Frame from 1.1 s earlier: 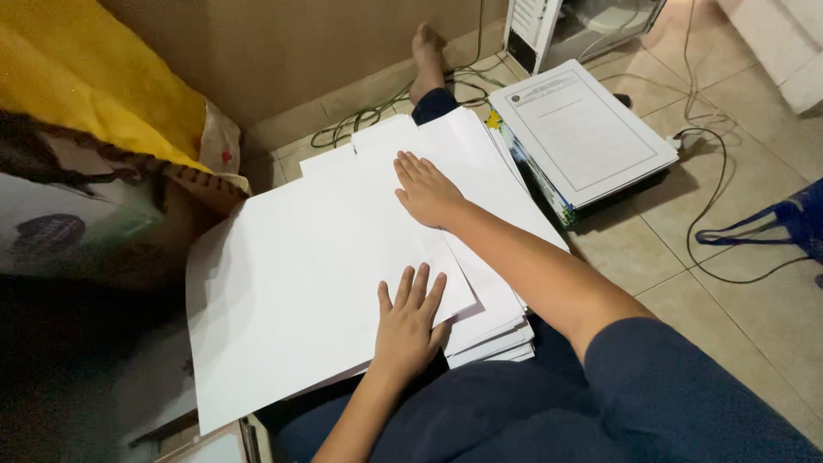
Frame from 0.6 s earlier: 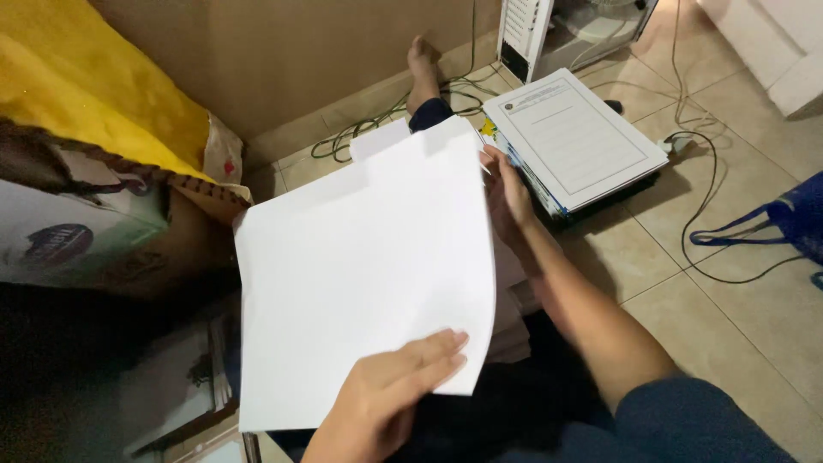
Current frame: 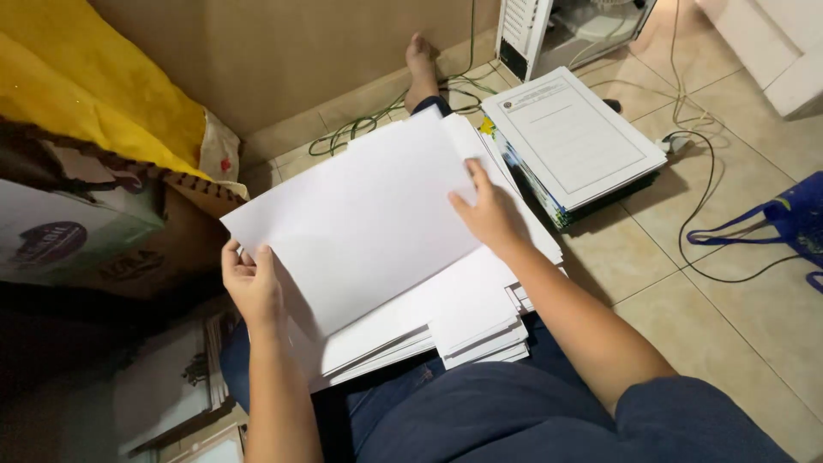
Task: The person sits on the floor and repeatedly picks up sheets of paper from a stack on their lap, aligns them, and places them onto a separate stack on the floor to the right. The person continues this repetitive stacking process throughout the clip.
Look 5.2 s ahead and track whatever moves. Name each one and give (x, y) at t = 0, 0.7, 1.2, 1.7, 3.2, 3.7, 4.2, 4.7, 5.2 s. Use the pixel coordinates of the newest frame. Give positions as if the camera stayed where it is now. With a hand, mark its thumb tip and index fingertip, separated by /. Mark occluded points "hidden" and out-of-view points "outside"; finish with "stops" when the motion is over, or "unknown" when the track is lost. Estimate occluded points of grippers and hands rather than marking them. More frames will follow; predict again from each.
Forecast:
large white paper sheet: (358, 221) (354, 241) stops
left hand: (267, 247)/(251, 233) (309, 251)/(294, 232) (350, 233)/(332, 210) (337, 233)/(310, 213) (311, 250)/(278, 235) (320, 244)/(298, 224) (355, 226)/(344, 204) (311, 307)/(283, 283) (353, 227)/(336, 208)
right hand: (449, 191)/(469, 159) (352, 249)/(350, 217) (353, 223)/(353, 192) (375, 205)/(384, 170) (408, 192)/(412, 159) (387, 201)/(387, 172) (358, 222)/(352, 192) (444, 230)/(443, 195) (354, 222)/(351, 192)

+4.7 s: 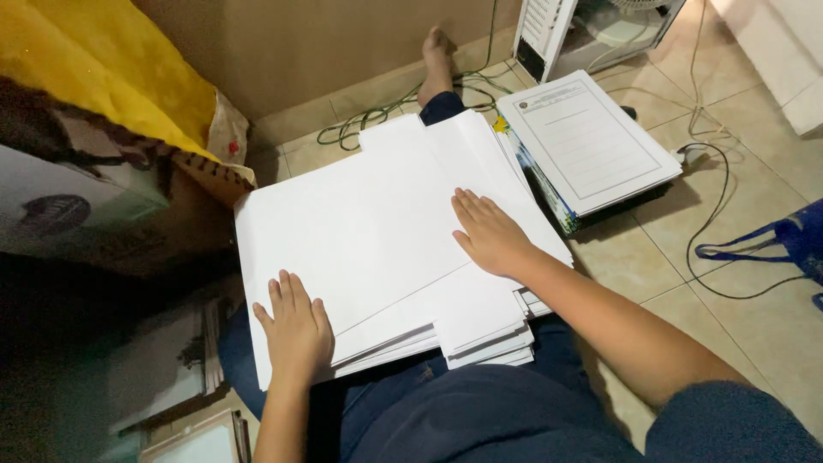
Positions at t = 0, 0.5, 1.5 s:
left hand: (317, 298)/(289, 273) (363, 220)/(346, 199) (302, 274)/(282, 251)
right hand: (455, 229)/(457, 193) (365, 215)/(363, 184) (443, 201)/(447, 167)

